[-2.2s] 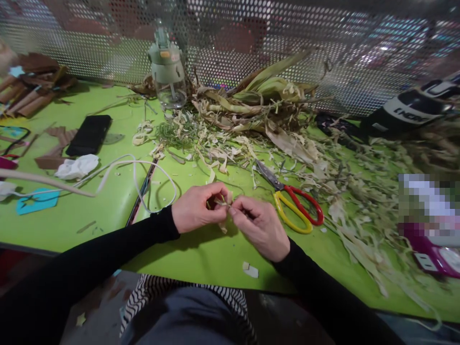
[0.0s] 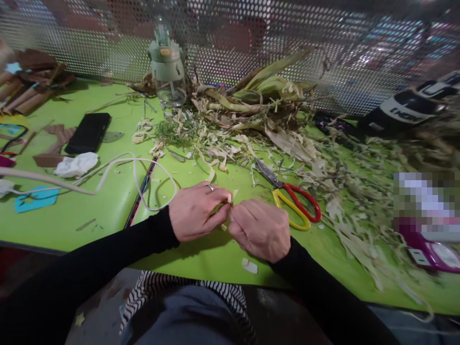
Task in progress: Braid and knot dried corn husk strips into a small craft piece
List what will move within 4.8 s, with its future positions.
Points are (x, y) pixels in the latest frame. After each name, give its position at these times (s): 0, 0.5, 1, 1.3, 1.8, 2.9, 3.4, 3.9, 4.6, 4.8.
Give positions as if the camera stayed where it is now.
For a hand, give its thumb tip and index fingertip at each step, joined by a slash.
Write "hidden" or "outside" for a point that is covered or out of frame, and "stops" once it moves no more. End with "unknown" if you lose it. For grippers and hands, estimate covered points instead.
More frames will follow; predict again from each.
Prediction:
left hand: (230, 205)/(226, 205) (232, 208)/(232, 218) (236, 200)/(232, 213) (236, 204)/(230, 206) (230, 206)/(224, 218) (226, 205)/(234, 198) (229, 207)/(233, 200) (228, 204)/(235, 193) (229, 205)/(216, 215) (229, 204)/(214, 218)
right hand: (234, 213)/(237, 225) (237, 198)/(241, 213) (244, 185)/(240, 204) (233, 199)/(242, 218) (241, 209)/(257, 232) (237, 202)/(236, 215) (236, 214)/(244, 234) (231, 200)/(232, 203) (231, 205)/(234, 211) (231, 207)/(231, 210)

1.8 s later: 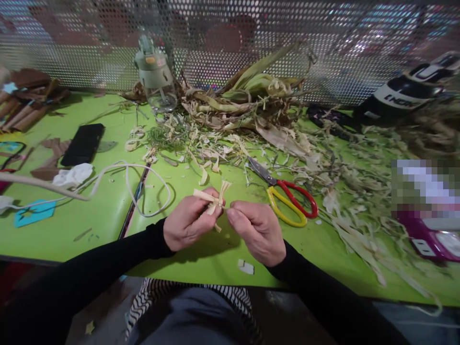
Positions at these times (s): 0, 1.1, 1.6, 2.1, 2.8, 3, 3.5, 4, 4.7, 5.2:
small knotted corn husk piece: (218, 201) (215, 204) (218, 204) (220, 206) (215, 201) (218, 199) (220, 202) (228, 209) (217, 205) (218, 208)
left hand: (218, 207)/(214, 219) (215, 206)/(223, 198) (218, 208)/(222, 201) (218, 205)/(224, 194) (218, 206)/(207, 217) (218, 205)/(205, 220) (228, 219)/(219, 200) (221, 219)/(216, 219) (222, 204)/(215, 216) (217, 211)/(211, 216)
right hand: (228, 209)/(245, 232) (226, 203)/(226, 216) (225, 214)/(234, 235) (219, 201)/(223, 204) (221, 205)/(225, 212) (221, 207)/(222, 211) (223, 197)/(224, 197) (215, 210)/(219, 221) (228, 194)/(231, 172) (217, 214)/(223, 216)

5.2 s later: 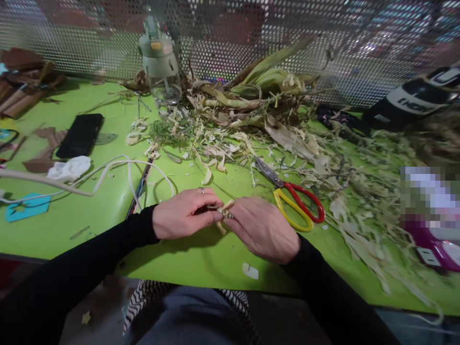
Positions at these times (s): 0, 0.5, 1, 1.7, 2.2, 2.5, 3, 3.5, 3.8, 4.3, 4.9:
small knotted corn husk piece: (225, 211) (222, 223) (223, 198) (227, 199) (225, 202) (224, 188) (228, 194) (229, 193) (220, 190) (219, 198) (226, 206)
left hand: (225, 215)/(218, 219) (227, 226)/(214, 235) (224, 196)/(229, 188) (234, 203)/(231, 198) (225, 208)/(222, 203) (214, 191)/(228, 182) (225, 189)/(226, 193) (229, 199)/(233, 189) (224, 190)/(219, 186) (225, 197)/(220, 194) (233, 208)/(229, 204)
right hand: (224, 217)/(229, 218) (221, 228)/(229, 237) (230, 202)/(227, 210) (233, 198)/(240, 218) (229, 198)/(238, 218) (235, 190)/(237, 198) (243, 181)/(243, 198) (231, 199)/(232, 202) (282, 173)/(278, 178) (364, 149)/(361, 151) (291, 139)/(290, 137)

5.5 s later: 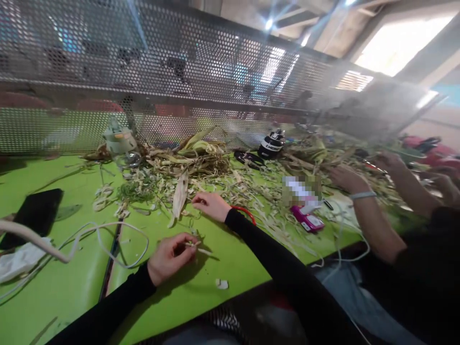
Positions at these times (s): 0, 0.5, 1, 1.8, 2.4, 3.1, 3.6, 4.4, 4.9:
small knotted corn husk piece: (195, 244) (195, 247) (186, 229) (189, 233) stops
broad flat pale husk leaf: (180, 196) (180, 196) (188, 177) (189, 187) (165, 202) (122, 197) hidden hidden hidden
ragged husk bundle with long brown leaf: (183, 162) (183, 162) (183, 162) (183, 162) (183, 162) (186, 161) (173, 163) (179, 172) (187, 159)
left hand: (197, 247)/(198, 246) (194, 246)/(199, 233) (184, 231)/(188, 227) (184, 227)/(186, 225) (168, 209)/(164, 214) (138, 195)/(137, 203) (145, 177)/(153, 180) (161, 158)/(168, 163) (167, 163)/(163, 166)
right hand: (193, 205)/(192, 205) (212, 205)/(209, 204) (190, 187)/(185, 187) (193, 192)/(194, 179) (175, 212)/(181, 212) (188, 161)/(186, 157) (179, 165)/(180, 160) (185, 171)/(183, 181) (194, 166)/(191, 168)

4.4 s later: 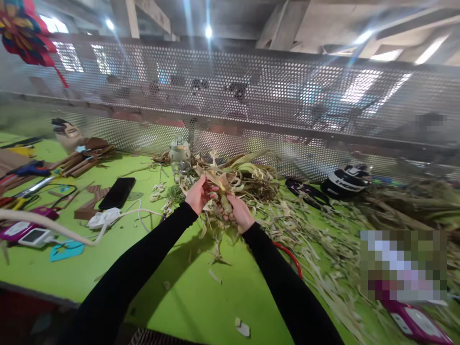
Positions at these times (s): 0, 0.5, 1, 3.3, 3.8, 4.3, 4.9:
ragged husk bundle with long brown leaf: (221, 190) (231, 179) (238, 181) (279, 192) hidden hidden hidden
left hand: (208, 174)/(212, 179) (211, 179)/(208, 181) (220, 201)/(222, 198) (202, 199)/(206, 198) outside (222, 278)/(232, 273) (213, 238)/(215, 237)
right hand: (226, 190)/(222, 199) (236, 187)/(232, 189) (241, 188)/(232, 190) (279, 212)/(273, 207) unknown

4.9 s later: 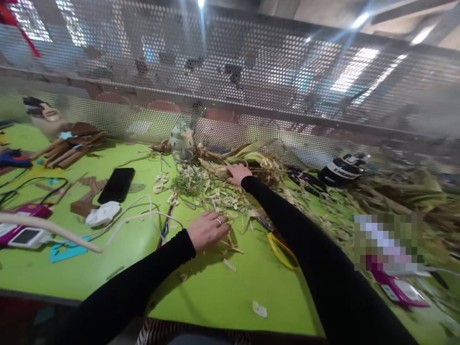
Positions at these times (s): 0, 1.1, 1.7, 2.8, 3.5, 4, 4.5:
cream corn husk bunch: (221, 171) (229, 220) (213, 188) (269, 196) (246, 208) (257, 208) (251, 211)
pointed cream husk leaf: hidden (207, 238) (195, 145) (225, 155) (227, 168) stops
right hand: (225, 176)/(227, 170) (238, 209)/(230, 209) (220, 210)/(223, 215) (273, 198)/(265, 204) (259, 200)/(255, 202) (268, 196)/(259, 196) (265, 195)/(271, 183)

